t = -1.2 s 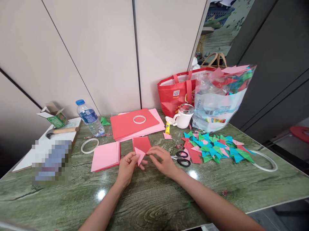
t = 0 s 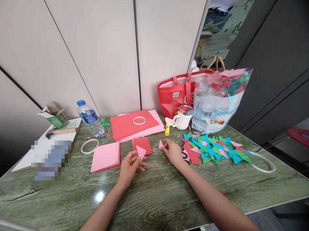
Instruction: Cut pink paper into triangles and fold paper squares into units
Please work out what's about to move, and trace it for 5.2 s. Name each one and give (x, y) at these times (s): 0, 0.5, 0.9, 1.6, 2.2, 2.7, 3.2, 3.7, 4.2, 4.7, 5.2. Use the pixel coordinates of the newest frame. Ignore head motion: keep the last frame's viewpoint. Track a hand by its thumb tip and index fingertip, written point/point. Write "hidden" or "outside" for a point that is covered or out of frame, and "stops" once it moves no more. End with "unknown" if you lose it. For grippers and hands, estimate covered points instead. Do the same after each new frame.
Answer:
larger pink folded paper triangle: (141, 152) (145, 155) (144, 153) (107, 143) (105, 139) stops
smaller pink folded paper triangle: (161, 145) (150, 153) (155, 147) (153, 136) stops
red paper square: (143, 145) (143, 145) (143, 145) (143, 145) (142, 146) (141, 144) (142, 145) (139, 152) (142, 152) (141, 155) (142, 157)
left hand: (143, 157)/(140, 153) (147, 160)/(147, 156) (145, 159)/(143, 155) (116, 147)/(112, 148) (130, 150)/(129, 149) (136, 152)/(135, 147) (138, 154)/(137, 149) (141, 160)/(138, 149) (144, 164)/(142, 154) (141, 157)/(136, 145) (140, 157)/(139, 149)
right hand: (163, 146)/(163, 143) (149, 158)/(148, 155) (154, 149)/(153, 146) (156, 152)/(151, 153) (154, 155)/(145, 153) (153, 154)/(144, 152) (152, 153)/(148, 153) (147, 159)/(146, 159) (150, 154)/(151, 156) (148, 156)/(147, 150) (147, 158)/(144, 152)

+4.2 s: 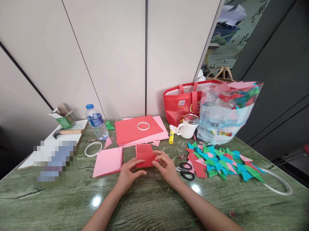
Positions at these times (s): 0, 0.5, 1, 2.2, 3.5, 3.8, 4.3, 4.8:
red paper square: (146, 160) (146, 164) (146, 165) (148, 169) stops
left hand: (147, 173)/(146, 161) (144, 165)/(140, 151) (144, 164)/(142, 156) (145, 165)/(144, 162) (145, 165)/(145, 162) (145, 165)/(144, 162) (145, 165)/(143, 162) (146, 166)/(145, 164)
right hand: (154, 162)/(155, 164) (151, 164)/(151, 158) (151, 166)/(148, 160) (149, 172)/(146, 162) (149, 171)/(148, 162) (149, 170)/(151, 165) (150, 171)/(152, 166) (148, 170)/(150, 169)

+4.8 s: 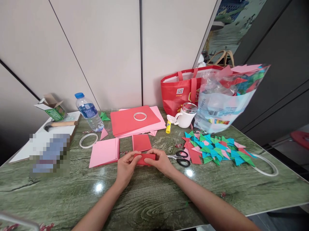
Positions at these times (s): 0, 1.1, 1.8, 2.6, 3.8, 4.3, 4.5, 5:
red paper square: (145, 159) (146, 159) (146, 159) (146, 159) (146, 156) (146, 155) (145, 154) (142, 153)
left hand: (142, 156)/(141, 154) (147, 163)/(145, 153) (145, 159)/(144, 151) (146, 162)/(145, 153) (145, 161)/(147, 151) (145, 161)/(146, 152) (144, 160)/(145, 150) (139, 158)/(140, 147)
right hand: (144, 160)/(146, 158) (148, 156)/(148, 157) (148, 156)/(148, 157) (148, 156)/(148, 157) (147, 160)/(147, 151) (146, 162)/(147, 149) (148, 161)/(148, 148) (153, 157)/(148, 147)

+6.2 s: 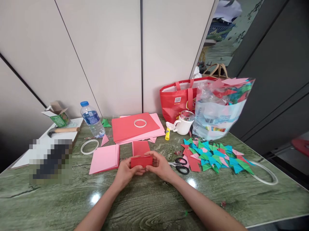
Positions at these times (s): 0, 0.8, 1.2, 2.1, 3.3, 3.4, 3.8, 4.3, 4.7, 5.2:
red paper square: (142, 161) (141, 159) (143, 159) (142, 161) (146, 154) (144, 158) (144, 160) stops
left hand: (145, 165)/(142, 158) (143, 164)/(141, 162) (141, 161)/(144, 160) (142, 162)/(142, 155) (143, 176)/(145, 154) (143, 166)/(143, 155) (142, 162)/(141, 151) (141, 162)/(140, 155) stops
right hand: (146, 169)/(145, 157) (148, 159)/(147, 154) (146, 162)/(146, 155) (150, 158)/(145, 153) (148, 159)/(146, 160) (147, 161)/(147, 160) stops

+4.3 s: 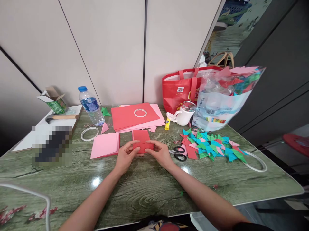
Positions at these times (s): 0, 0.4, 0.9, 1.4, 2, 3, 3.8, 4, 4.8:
left hand: (141, 148)/(140, 142) (140, 148)/(140, 141) (141, 148)/(140, 143) (141, 148)/(141, 143) (143, 151)/(143, 141) (143, 151)/(143, 146) (142, 150)/(141, 144) (140, 148)/(139, 142) (138, 150)/(136, 131)
right hand: (145, 150)/(145, 142) (146, 150)/(146, 143) (146, 149)/(147, 144) (147, 147)/(147, 146) (147, 148)/(147, 147) (144, 154)/(147, 141) (149, 153)/(148, 135) (150, 152)/(146, 135) (151, 146)/(148, 137)

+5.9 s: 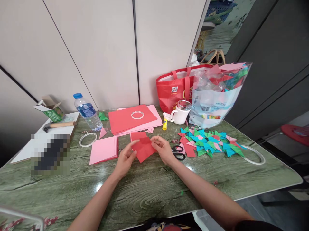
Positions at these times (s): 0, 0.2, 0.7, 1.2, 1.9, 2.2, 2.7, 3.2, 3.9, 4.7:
left hand: (138, 150)/(138, 140) (138, 151)/(142, 146) (143, 158)/(147, 153) (142, 154)/(137, 138) (142, 153)/(134, 139) (142, 154)/(134, 140) (142, 153)/(135, 140) (143, 154)/(141, 148) (144, 155)/(144, 154) (143, 155)/(143, 152)
right hand: (151, 143)/(151, 141) (152, 142)/(152, 140) (149, 147)/(146, 141) (145, 157)/(144, 144) (144, 154)/(148, 148) (144, 154)/(148, 148) (143, 154)/(142, 149) (143, 155)/(143, 149) (143, 156)/(144, 151) (143, 155)/(144, 148)

